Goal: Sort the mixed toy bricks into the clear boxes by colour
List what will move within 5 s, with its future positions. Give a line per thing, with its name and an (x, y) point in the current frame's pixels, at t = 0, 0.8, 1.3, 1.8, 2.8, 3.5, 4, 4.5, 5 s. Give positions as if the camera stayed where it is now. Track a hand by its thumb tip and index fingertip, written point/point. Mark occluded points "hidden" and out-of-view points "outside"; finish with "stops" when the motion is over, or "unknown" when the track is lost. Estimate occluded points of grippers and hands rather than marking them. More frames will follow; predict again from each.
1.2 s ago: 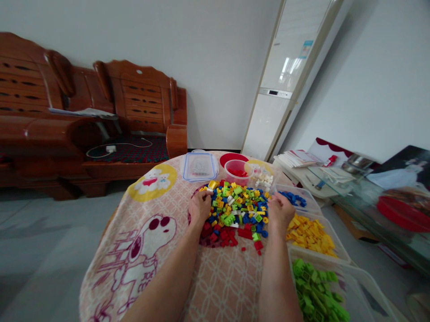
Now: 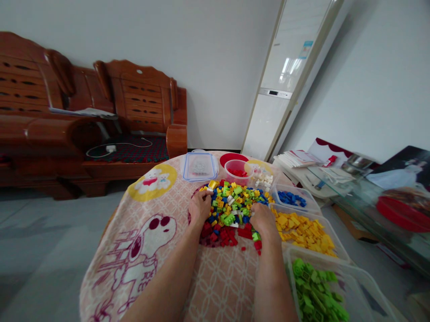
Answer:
blue toy brick: (264, 233) (264, 233) (264, 233) (264, 233) (264, 233) (264, 233) (264, 233) (257, 225) (251, 218)
right hand: (257, 217)/(251, 213) (252, 204)/(248, 201) (265, 197)/(265, 192) (272, 197)/(273, 192) (248, 208)/(246, 210) (279, 198)/(291, 195) (262, 207)/(259, 213) (258, 224)/(252, 221) (250, 221)/(248, 213)

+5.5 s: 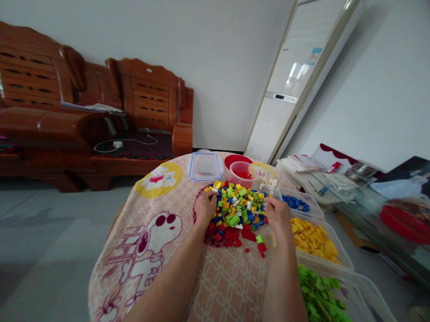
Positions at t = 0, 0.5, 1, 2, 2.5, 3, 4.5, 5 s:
blue toy brick: (255, 226) (255, 226) (255, 226) (255, 226) (257, 218) hidden hidden hidden
right hand: (266, 203)/(260, 200) (264, 220)/(257, 218) (270, 206)/(266, 201) (250, 215)/(253, 218) (257, 208)/(253, 209) (283, 202)/(292, 198) (274, 199)/(273, 196) (264, 201)/(262, 199)

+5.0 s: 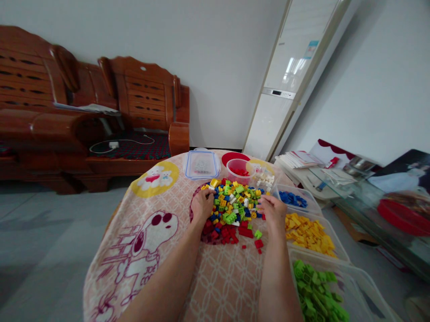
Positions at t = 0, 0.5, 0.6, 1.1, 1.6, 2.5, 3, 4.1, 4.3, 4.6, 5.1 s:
right hand: (261, 198)/(259, 197) (241, 220)/(236, 219) (239, 222)/(235, 219) (244, 218)/(240, 220) (243, 212)/(241, 218) (254, 201)/(251, 201) (248, 210)/(246, 213) (281, 198)/(289, 196) (279, 198)/(286, 194) (270, 199)/(270, 194) (253, 213)/(249, 216)

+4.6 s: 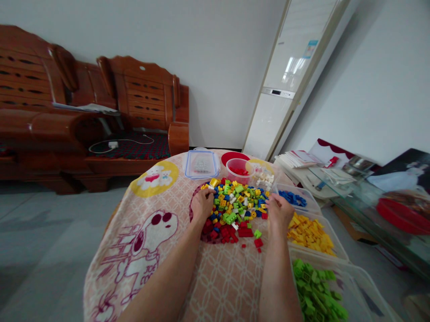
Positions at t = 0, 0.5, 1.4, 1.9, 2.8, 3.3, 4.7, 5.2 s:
right hand: (269, 198)/(269, 193) (252, 212)/(248, 216) (256, 199)/(254, 199) (276, 197)/(279, 193) (260, 211)/(253, 211) (256, 214)/(251, 213) (262, 201)/(261, 195) (260, 201)/(255, 204)

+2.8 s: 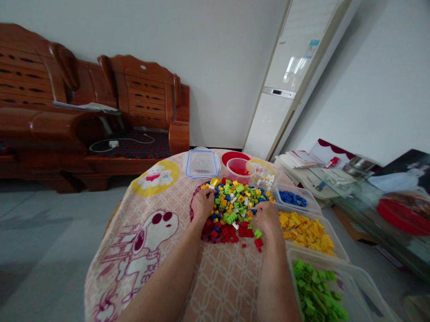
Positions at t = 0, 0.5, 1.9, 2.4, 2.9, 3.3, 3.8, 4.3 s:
right hand: (260, 211)/(253, 210) (256, 214)/(251, 213) (262, 201)/(261, 195) (260, 201)/(255, 204) (314, 206)/(307, 199) (307, 221)/(304, 223) (300, 228)/(301, 231) (310, 199)/(307, 199)

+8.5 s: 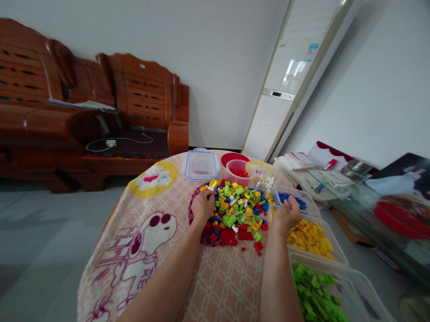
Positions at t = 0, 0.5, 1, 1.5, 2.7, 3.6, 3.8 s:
right hand: (283, 204)/(289, 196) (259, 209)/(255, 209) (258, 214)/(250, 210) (248, 206)/(246, 201) (280, 199)/(292, 196) (242, 202)/(236, 200) (248, 202)/(244, 202)

